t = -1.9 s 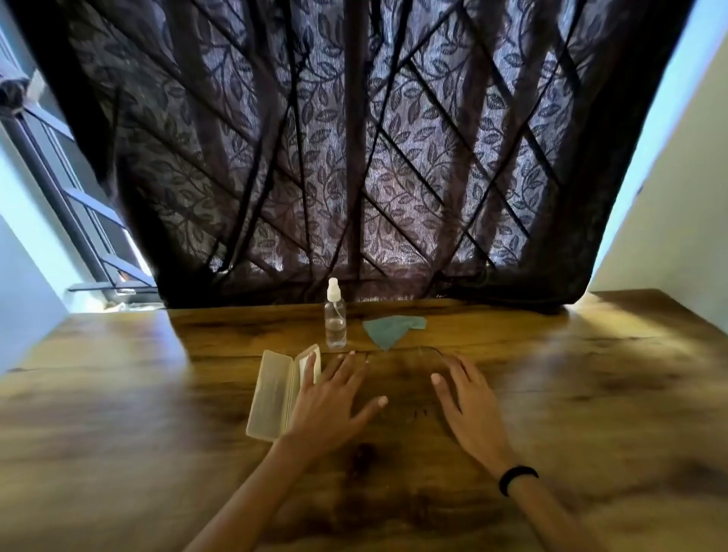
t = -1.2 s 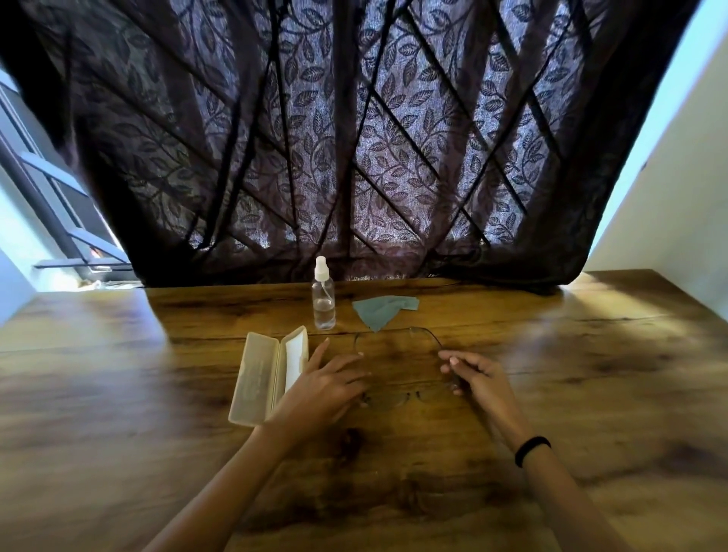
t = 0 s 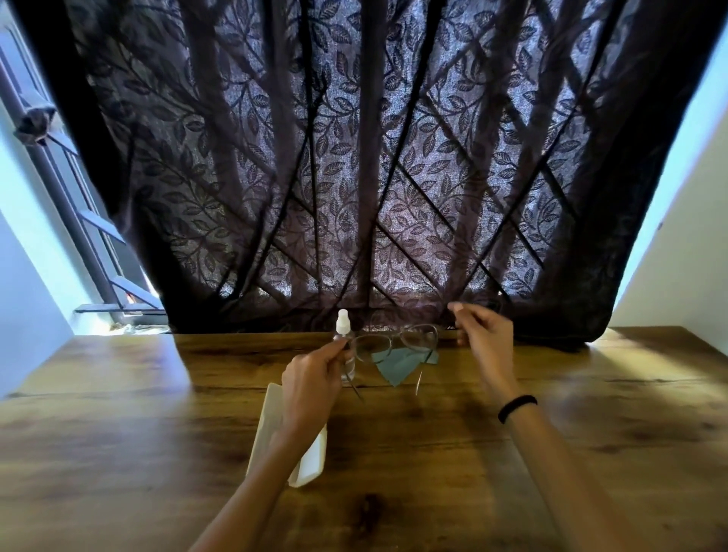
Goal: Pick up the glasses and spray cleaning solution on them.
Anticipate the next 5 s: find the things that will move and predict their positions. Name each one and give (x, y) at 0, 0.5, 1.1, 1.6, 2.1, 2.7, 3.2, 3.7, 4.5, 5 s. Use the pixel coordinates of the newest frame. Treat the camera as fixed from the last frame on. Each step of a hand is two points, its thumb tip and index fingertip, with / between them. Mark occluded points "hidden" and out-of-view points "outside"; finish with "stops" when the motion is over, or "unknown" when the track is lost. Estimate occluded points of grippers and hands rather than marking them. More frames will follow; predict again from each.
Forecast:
thin-framed eyeglasses: (395, 340) (389, 361) (394, 366) (404, 351) (410, 336) (409, 336) (410, 336) (414, 335) (409, 338) (406, 334)
clear spray bottle with white nozzle: (345, 344) (345, 344) (344, 342) (411, 273) (452, 381) (425, 403) (445, 410) (416, 415) (477, 415) (481, 423)
left hand: (340, 351)/(349, 336) (354, 370)/(361, 356) (351, 375)/(363, 358) (351, 364)/(359, 352) (348, 359)/(358, 336) (348, 360)/(360, 337) (347, 357)/(361, 337) (357, 353)/(367, 337) (346, 356)/(357, 339) (347, 349)/(352, 332)
right hand: (456, 307)/(449, 303) (338, 330)/(366, 325) (336, 344)/(355, 330) (409, 263)/(417, 256) (425, 363)/(460, 311) (395, 386)/(404, 335) (411, 385)/(426, 337) (383, 389)/(397, 338) (449, 399)/(495, 348) (502, 357)/(493, 351)

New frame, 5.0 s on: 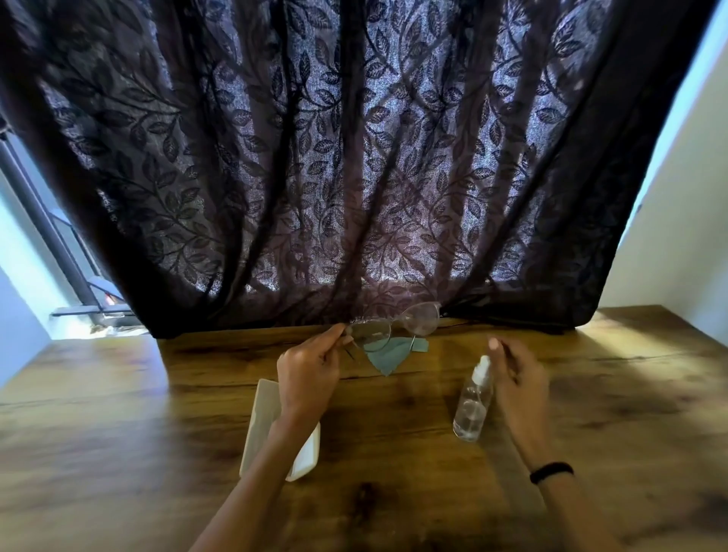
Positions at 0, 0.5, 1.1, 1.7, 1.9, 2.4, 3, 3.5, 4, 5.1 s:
thin-framed eyeglasses: (396, 323) (394, 317) (385, 316) (370, 341) (363, 340) (369, 346) (365, 345) (366, 336) (355, 330) (367, 336)
clear spray bottle with white nozzle: (473, 404) (473, 404) (473, 404) (473, 404) (473, 404) (475, 401) (482, 400) (414, 400) (393, 394) (469, 388)
left hand: (338, 340)/(342, 323) (330, 339)/(331, 319) (339, 328)/(335, 312) (341, 347)/(344, 336) (341, 351)/(340, 343) (347, 353)/(344, 349) (344, 350)/(341, 343) (338, 343)/(336, 332) (330, 341)/(333, 329) (331, 343)/(332, 332)
right hand: (491, 342)/(482, 336) (438, 334)/(433, 330) (417, 291)/(414, 292) (423, 291)/(420, 285) (478, 319)/(482, 307) (447, 390)/(480, 361) (459, 390)/(491, 356) (369, 386)/(382, 337) (349, 375)/(350, 333) (441, 369)/(474, 346)

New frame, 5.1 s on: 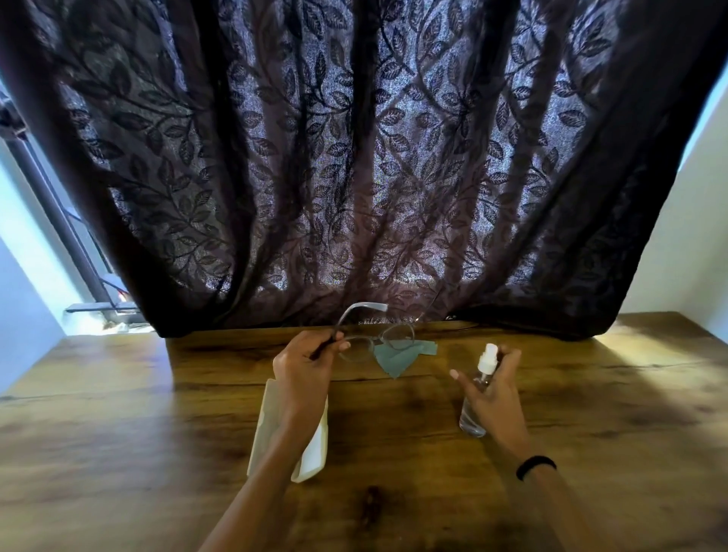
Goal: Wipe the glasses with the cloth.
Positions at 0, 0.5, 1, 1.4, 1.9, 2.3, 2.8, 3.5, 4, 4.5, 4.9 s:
thin-framed eyeglasses: (377, 338) (369, 329) (360, 316) (353, 315) (356, 312) (360, 314) (356, 302) (363, 296) (360, 292) stops
small teal cleaning cloth: (399, 356) (399, 356) (399, 356) (377, 338) (372, 329) (332, 288) (297, 298) (326, 298) (319, 298) (335, 299) (315, 298)
left hand: (340, 344)/(341, 334) (334, 337)/(336, 325) (328, 326)/(324, 311) (319, 327)/(316, 313) (329, 326)/(328, 310) (332, 328)/(332, 312) (324, 323)/(326, 305) (331, 324)/(336, 307) (326, 320)/(327, 303) (329, 314)/(332, 298) (332, 313)/(331, 298)
right hand: (451, 373)/(485, 351) (460, 353)/(503, 345) (403, 333)/(394, 330) (411, 352)/(402, 349) (409, 342)/(407, 342) (385, 314)/(382, 296) (367, 312)/(374, 300) (357, 323)/(349, 306) (346, 333)/(331, 308) (347, 332)/(362, 302) (365, 325)/(340, 306)

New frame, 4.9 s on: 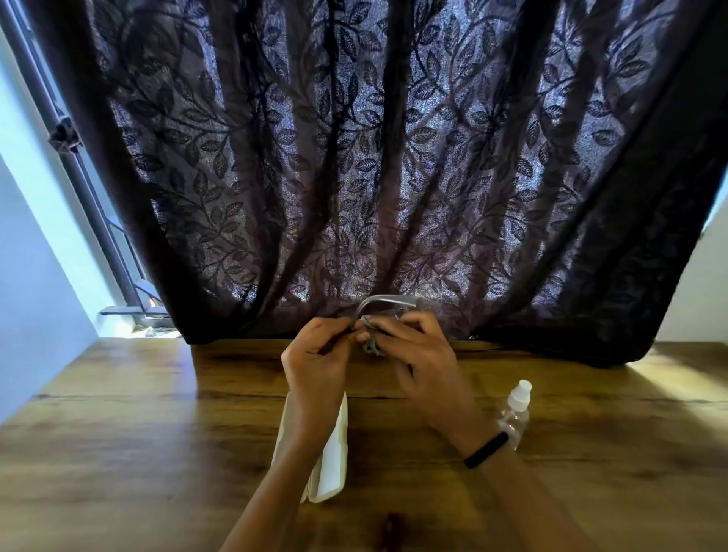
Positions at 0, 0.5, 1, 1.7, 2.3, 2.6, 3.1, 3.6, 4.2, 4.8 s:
thin-framed eyeglasses: (384, 312) (385, 307) (386, 310) (386, 316) (397, 323) stops
small teal cleaning cloth: (372, 340) (383, 335) (372, 337) (426, 320) (419, 315) (422, 320) (412, 312) (426, 311) (420, 314) (426, 319)
right hand: (391, 345)/(366, 325) (379, 347)/(387, 315) (380, 340)/(368, 321) (417, 329)/(421, 297) (408, 327)/(417, 304) (407, 322)/(420, 307) (410, 319)/(411, 300) (412, 314)/(434, 291) (412, 319)/(414, 299) (412, 323)/(428, 310)

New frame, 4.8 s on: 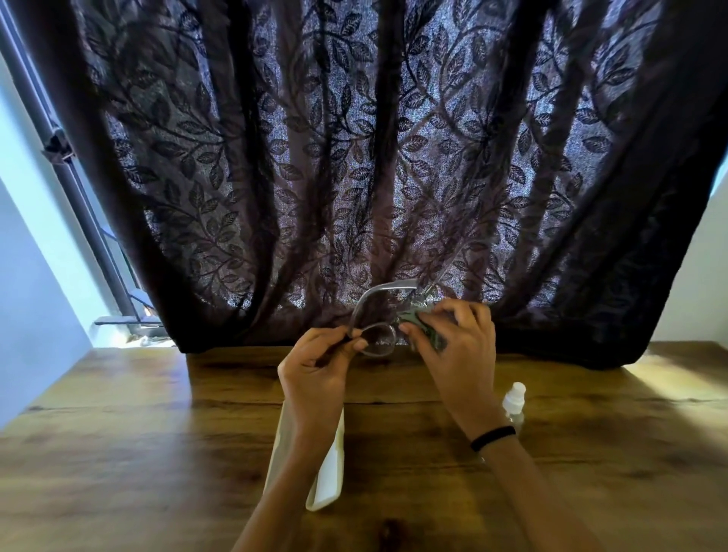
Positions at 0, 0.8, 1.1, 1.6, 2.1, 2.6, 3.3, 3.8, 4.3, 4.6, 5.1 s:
thin-framed eyeglasses: (394, 324) (381, 330) (386, 337) (394, 336) (389, 354) (387, 357) (384, 343) (373, 348) (380, 346) stops
small teal cleaning cloth: (420, 323) (443, 351) (447, 353) (449, 347) (404, 361) (416, 366) (433, 374) (394, 376) (392, 342) (403, 366) (395, 368)
left hand: (361, 341)/(357, 324) (337, 342)/(333, 329) (338, 348)/(336, 336) (323, 350)/(277, 327) (386, 337)/(405, 311) (387, 346)/(402, 337) (367, 339)/(370, 327) (374, 353)/(377, 333) stops
right hand: (406, 328)/(422, 315) (444, 322)/(441, 320) (439, 314)/(432, 306) (426, 309)/(421, 309) (406, 333)/(401, 324) (403, 342)/(394, 331) (411, 331)/(414, 327) (392, 349)/(377, 333) (400, 341)/(389, 323) (408, 338)/(397, 323) (399, 342)/(387, 329)

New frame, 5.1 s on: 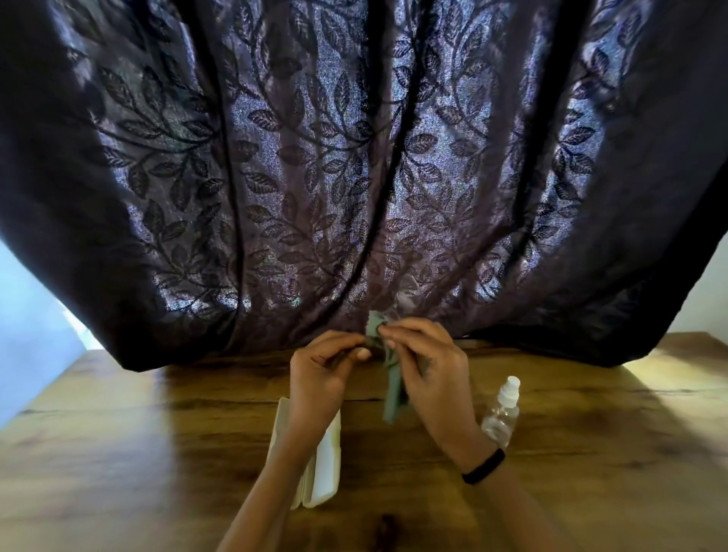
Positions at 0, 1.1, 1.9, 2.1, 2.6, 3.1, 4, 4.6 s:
thin-framed eyeglasses: (373, 341) (366, 350) (385, 337) (380, 339) (403, 341) (398, 339) stops
small teal cleaning cloth: (389, 364) (357, 336) (433, 368) (431, 367) (436, 350) (436, 355) (427, 353) (429, 344)
left hand: (363, 351)/(367, 328) (337, 343)/(347, 316) (332, 339)/(339, 326) (324, 339)/(331, 326) (363, 358)/(365, 376) (363, 357)/(367, 382) (358, 359)/(367, 383) (366, 356)/(368, 383)
right hand: (392, 338)/(380, 325) (378, 348)/(362, 331) (421, 341)/(420, 326) (402, 367)/(405, 333) (435, 347)/(427, 327) (434, 342)/(426, 324) (426, 342)/(411, 322) (430, 324)/(417, 310)

